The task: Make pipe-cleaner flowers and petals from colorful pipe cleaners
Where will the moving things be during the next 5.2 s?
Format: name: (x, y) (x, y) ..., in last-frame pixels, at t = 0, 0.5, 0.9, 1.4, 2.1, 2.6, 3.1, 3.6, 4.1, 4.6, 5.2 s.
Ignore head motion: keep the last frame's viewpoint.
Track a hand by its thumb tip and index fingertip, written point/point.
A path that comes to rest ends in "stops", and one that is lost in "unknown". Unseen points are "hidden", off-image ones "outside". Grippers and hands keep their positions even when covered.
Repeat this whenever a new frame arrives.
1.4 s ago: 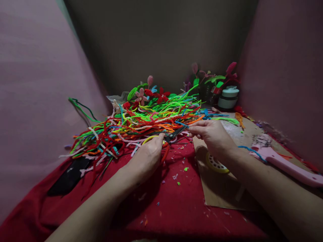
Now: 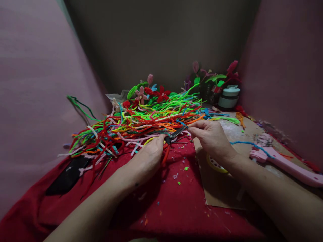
scissors with red and yellow handles: (167, 141) (167, 141) (166, 140) (169, 142) (170, 146) (167, 144) (168, 156) (164, 160) stops
blue pipe cleaner: (231, 143) (232, 143) (221, 138) (221, 138) (225, 140) (222, 138) (227, 136) (185, 136) (174, 135) (168, 136) (159, 133)
left hand: (161, 147)/(169, 138) (162, 145)/(170, 138) (161, 144)/(167, 137) (162, 150)/(168, 140) (161, 156)/(165, 152) (158, 153)/(162, 149) (169, 155)/(170, 147) (150, 119)/(160, 128) (135, 112)/(140, 122) (178, 140)/(180, 139) (175, 138)/(174, 142)
right hand: (189, 129)/(187, 134) (189, 130)/(189, 135) (188, 130)/(188, 134) (188, 129)/(187, 133) (187, 132)/(181, 135) (186, 133)/(180, 134) (186, 129)/(181, 129) (178, 138)/(177, 145) (189, 142)/(186, 147) (184, 145)/(189, 152) (177, 147)/(186, 154)

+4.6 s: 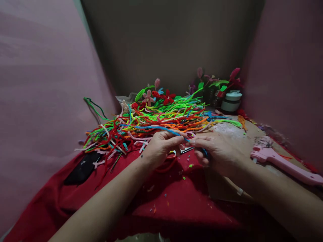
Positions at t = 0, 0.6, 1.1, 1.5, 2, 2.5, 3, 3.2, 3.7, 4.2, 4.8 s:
scissors with red and yellow handles: (175, 154) (175, 154) (175, 154) (175, 154) (175, 154) (175, 154) (172, 153) (172, 148) (174, 141) (176, 142) (176, 144)
blue pipe cleaner: (176, 134) (167, 131) (169, 132) (173, 136) (175, 137) (177, 137) (190, 132) (200, 125) (198, 130) (198, 132) (199, 133)
left hand: (185, 137)/(186, 138) (181, 136)/(180, 140) (178, 135)/(180, 137) (182, 140)/(182, 144) (185, 145)/(184, 147) (182, 147)/(181, 151) (169, 154)/(170, 151) (169, 150)/(175, 144) (164, 144)/(174, 134) (166, 145)/(174, 137) (166, 146)/(175, 138)
right hand: (190, 143)/(194, 149) (184, 144)/(192, 150) (188, 147)/(194, 154) (188, 147)/(182, 151) (189, 146)/(183, 148) (190, 145)/(184, 145) (200, 134)/(197, 135) (207, 127)/(205, 130) (204, 131)/(203, 135) (203, 132)/(204, 135) (203, 133)/(206, 135)

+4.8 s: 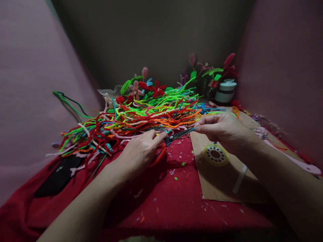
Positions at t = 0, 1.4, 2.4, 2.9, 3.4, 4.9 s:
scissors with red and yellow handles: (166, 142) (166, 138) (160, 157) stops
blue pipe cleaner: (190, 129) (188, 131) (157, 129) (148, 136) (146, 136) (155, 123)
left hand: (155, 144)/(166, 135) (158, 142)/(165, 134) (152, 120)/(155, 123) (129, 115)/(129, 114) (121, 113)/(116, 111) (139, 115)/(139, 116)
right hand: (195, 128)/(198, 131) (193, 128)/(198, 131) (171, 145)/(176, 159) (173, 149)/(176, 162) (173, 151)/(171, 163) unknown

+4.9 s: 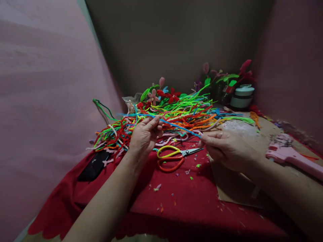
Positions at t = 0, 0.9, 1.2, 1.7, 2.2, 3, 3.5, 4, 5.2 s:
blue pipe cleaner: (174, 125) (192, 138) (186, 128) (181, 128) (182, 129) (180, 131) (185, 135) (190, 136) (185, 146)
left hand: (161, 117)/(160, 118) (195, 140)/(192, 142) (196, 140)/(194, 138) (192, 136)/(191, 138) (192, 135)/(191, 137) (188, 132)/(182, 140) (193, 136)/(185, 143) (189, 138)/(192, 136) (192, 144)/(187, 151)

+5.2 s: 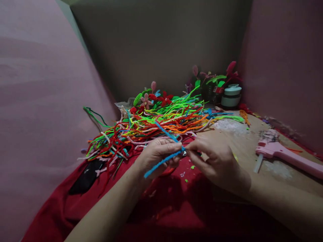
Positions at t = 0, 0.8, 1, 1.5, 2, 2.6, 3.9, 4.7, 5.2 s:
blue pipe cleaner: (176, 149) (180, 144) (179, 142) (183, 143) (182, 150) (184, 151) (185, 161) (191, 148) (190, 150)
left hand: (182, 147)/(178, 155) (186, 147)/(182, 154) (180, 143)/(176, 150) (181, 148)/(178, 154) (182, 148)/(179, 152) (183, 143)/(182, 146) (187, 144)/(181, 147) (193, 150)/(189, 151) (191, 152)/(192, 151)
right hand: (190, 151)/(187, 157) (186, 153)/(185, 159) (185, 150)/(186, 157) (186, 151)/(183, 156) (184, 152)/(185, 163) (183, 152)/(184, 164) (181, 154)/(180, 165) (186, 143)/(186, 149) (185, 146)/(180, 148)

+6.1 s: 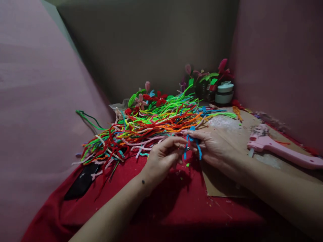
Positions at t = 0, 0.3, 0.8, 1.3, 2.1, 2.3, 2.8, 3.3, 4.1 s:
blue pipe cleaner: (192, 140) (192, 140) (190, 146) (187, 146) (184, 145) stops
left hand: (185, 150)/(187, 145) (183, 158)/(196, 154) (186, 157)/(193, 152) (180, 154)/(186, 152) (183, 152)/(176, 143) (185, 152)/(178, 150) (185, 155)/(182, 154) (184, 154)/(182, 151) (185, 156)/(185, 137)
right hand: (187, 133)/(187, 134) (186, 135)/(187, 136) (182, 143)/(183, 145) unknown

